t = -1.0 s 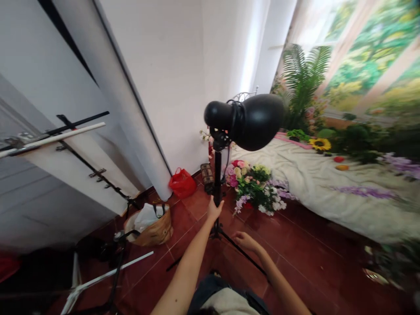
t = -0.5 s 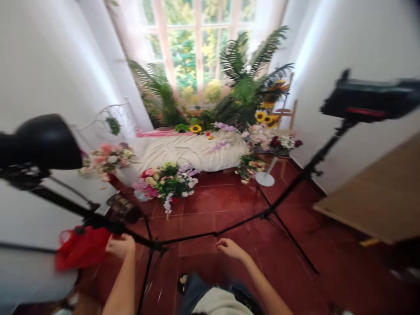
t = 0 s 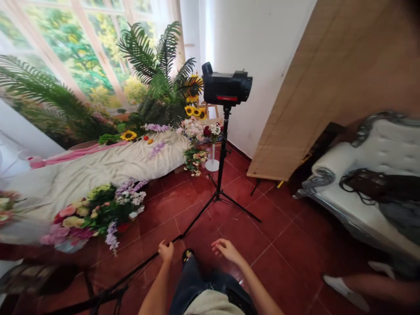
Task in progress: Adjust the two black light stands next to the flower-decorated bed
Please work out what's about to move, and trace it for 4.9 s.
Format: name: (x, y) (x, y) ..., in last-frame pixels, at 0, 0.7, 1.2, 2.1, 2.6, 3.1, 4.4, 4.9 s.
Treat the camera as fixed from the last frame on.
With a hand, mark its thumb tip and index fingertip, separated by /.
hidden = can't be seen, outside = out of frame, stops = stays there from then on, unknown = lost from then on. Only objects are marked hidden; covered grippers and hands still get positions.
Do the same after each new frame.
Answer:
black ZHEYU studio light on stand: (227, 88) (227, 88) (223, 88) (222, 88) (223, 86) (223, 87) (223, 88) (228, 39)
right hand: (214, 244)/(212, 246) (228, 161)/(225, 162) (230, 148)/(229, 150) (230, 145)/(232, 146) (228, 146)/(229, 149) (230, 146)/(229, 150) (218, 133)/(220, 132) (219, 112)/(222, 113)

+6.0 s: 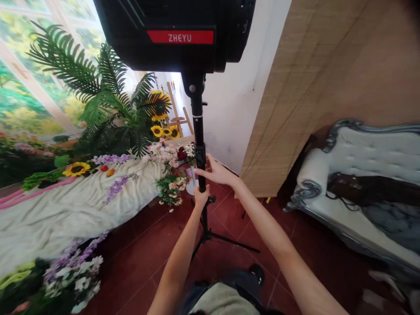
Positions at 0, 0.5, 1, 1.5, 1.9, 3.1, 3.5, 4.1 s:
black ZHEYU studio light on stand: (178, 31) (176, 29) (175, 28) (172, 25) (171, 27) (179, 28) (182, 18) (194, 65)
left hand: (210, 186)/(208, 192) (209, 186)/(208, 192) (209, 186)/(208, 191) (210, 186)/(208, 190) (210, 186)/(208, 190) (211, 188)/(208, 191) (208, 198)/(206, 196) outside
right hand: (198, 172)/(200, 161) (214, 198)/(214, 203) (213, 203)/(216, 201) (215, 196)/(213, 202) (213, 202)/(215, 198) (214, 199)/(214, 200) (220, 237)/(217, 240) outside

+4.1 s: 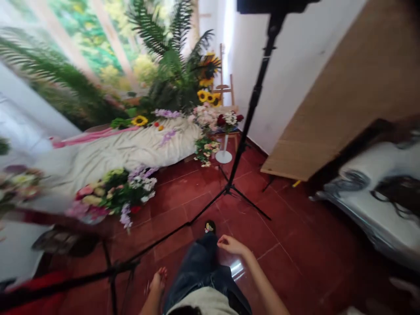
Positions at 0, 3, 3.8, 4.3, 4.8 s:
left hand: (162, 270)/(161, 265) outside outside unknown
right hand: (219, 244)/(218, 244) outside outside outside outside

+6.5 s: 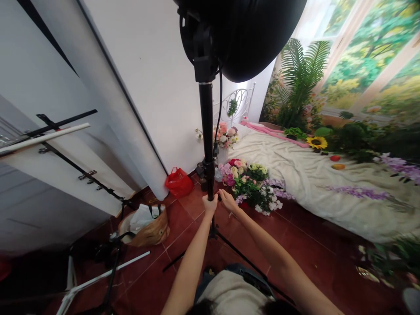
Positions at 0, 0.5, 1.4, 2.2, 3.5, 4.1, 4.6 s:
black dome lamp on stand: (240, 31) (239, 30) (238, 37) (236, 43) (241, 44) (233, 20) (207, 143)
left hand: (218, 194)/(216, 198) (217, 194)/(216, 198) (217, 194)/(216, 198) (217, 195)/(215, 200) (217, 197)/(216, 200) (219, 196)/(217, 197) (236, 246)/(232, 237)

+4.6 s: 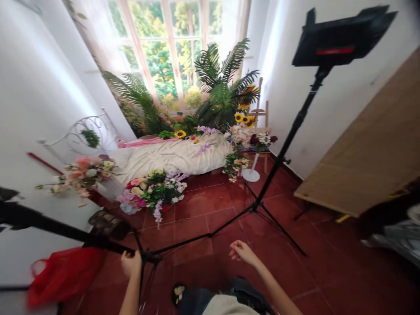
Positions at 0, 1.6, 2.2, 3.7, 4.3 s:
black ZHEYU studio light on stand: (338, 42) (348, 36) (346, 40) (338, 39) (341, 49)
left hand: (138, 250)/(132, 248) (295, 143)/(290, 147) (290, 144)/(288, 148) (294, 144)/(290, 146) (293, 149)/(288, 151)
right hand: (230, 244)/(233, 248) (295, 156)/(294, 155) (293, 153)/(294, 152) (300, 107)/(304, 105) unknown

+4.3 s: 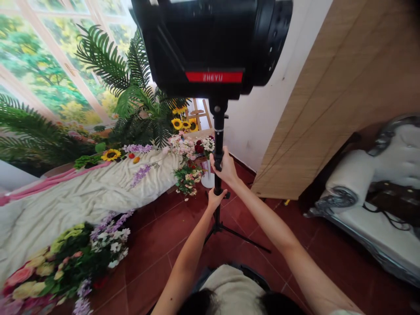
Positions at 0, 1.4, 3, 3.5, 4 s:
black ZHEYU studio light on stand: (211, 48) (211, 118) stops

